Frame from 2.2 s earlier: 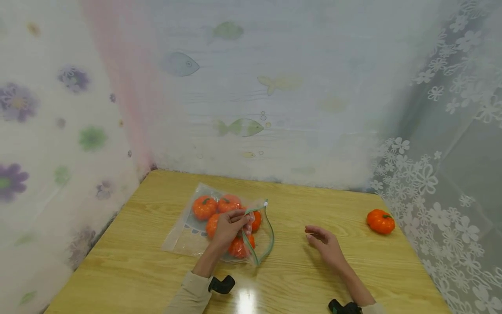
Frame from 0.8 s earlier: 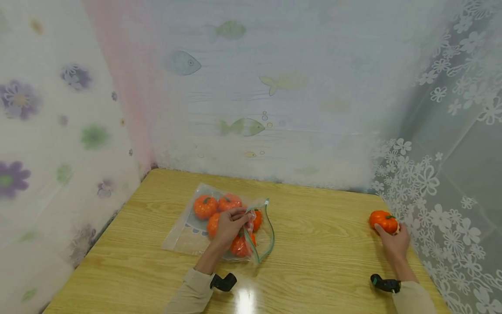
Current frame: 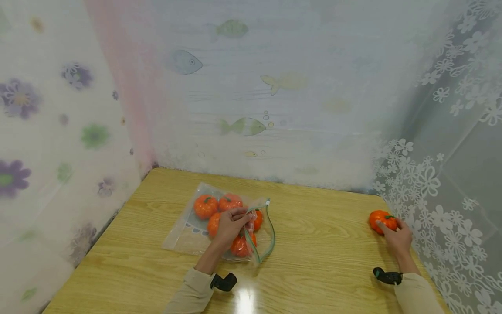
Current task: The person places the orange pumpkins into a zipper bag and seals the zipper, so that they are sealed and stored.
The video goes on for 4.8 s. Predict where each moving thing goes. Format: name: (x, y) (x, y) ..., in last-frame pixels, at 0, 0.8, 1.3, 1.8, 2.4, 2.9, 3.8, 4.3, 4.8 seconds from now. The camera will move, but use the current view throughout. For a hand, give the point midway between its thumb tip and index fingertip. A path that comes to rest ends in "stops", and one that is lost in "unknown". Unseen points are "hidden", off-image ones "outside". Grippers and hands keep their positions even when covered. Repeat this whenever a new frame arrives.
small orange pumpkin: (383, 222) (368, 220) (348, 221) (322, 228) (288, 240) (269, 246) (248, 239) (245, 239) (242, 241)
right hand: (386, 219) (371, 219) (351, 220) (326, 227) (292, 239) (274, 241) (250, 234) (248, 234) (246, 235)

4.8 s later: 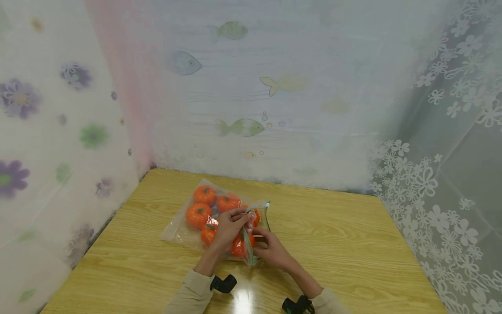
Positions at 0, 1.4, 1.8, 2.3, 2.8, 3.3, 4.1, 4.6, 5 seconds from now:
clear zipper bag with green seal: (220, 222) (223, 224) (223, 223) (223, 224) (225, 223) (226, 222) (226, 220) (226, 220) (232, 219)
small orange pumpkin: (242, 244) hidden (241, 249) (241, 247) (245, 242) (247, 241) (249, 238) stops
left hand: (249, 212) (265, 231) (261, 225) (250, 232) (250, 260) (261, 274) (265, 264) (261, 257) (272, 260)
right hand: (245, 237) (272, 211) (270, 205) (269, 203) (271, 198) (271, 194) (271, 193) (275, 192) (279, 194)

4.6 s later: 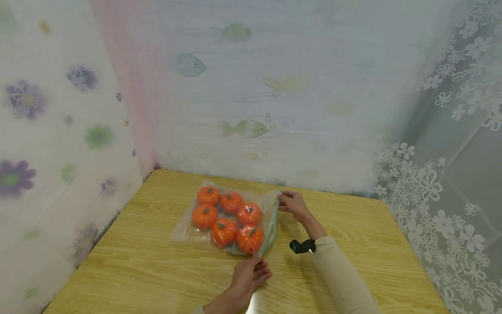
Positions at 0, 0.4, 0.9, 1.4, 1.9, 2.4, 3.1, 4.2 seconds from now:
clear zipper bag with green seal: (228, 220) (234, 219) (236, 220) (235, 220) (236, 219) (233, 203) stops
small orange pumpkin: (250, 239) (252, 236) (255, 238) (255, 238) (254, 234) (250, 219) (250, 221) (248, 226)
left hand: (262, 257) (272, 260) (273, 259) (271, 257) (272, 251) (275, 243) (262, 179) (270, 182)

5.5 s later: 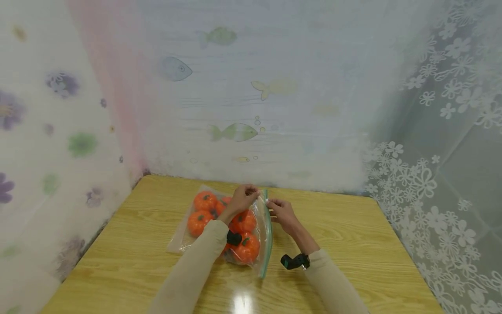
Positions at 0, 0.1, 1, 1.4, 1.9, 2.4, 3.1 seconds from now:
clear zipper bag with green seal: (224, 228) (224, 228) (224, 245) stops
small orange pumpkin: (246, 248) (246, 248) (253, 261) stops
left hand: (258, 193) (257, 193) (253, 202) (252, 201) (250, 199) stops
right hand: (264, 202) (263, 204) (272, 247) (273, 262) (274, 277) (282, 274) (287, 279)

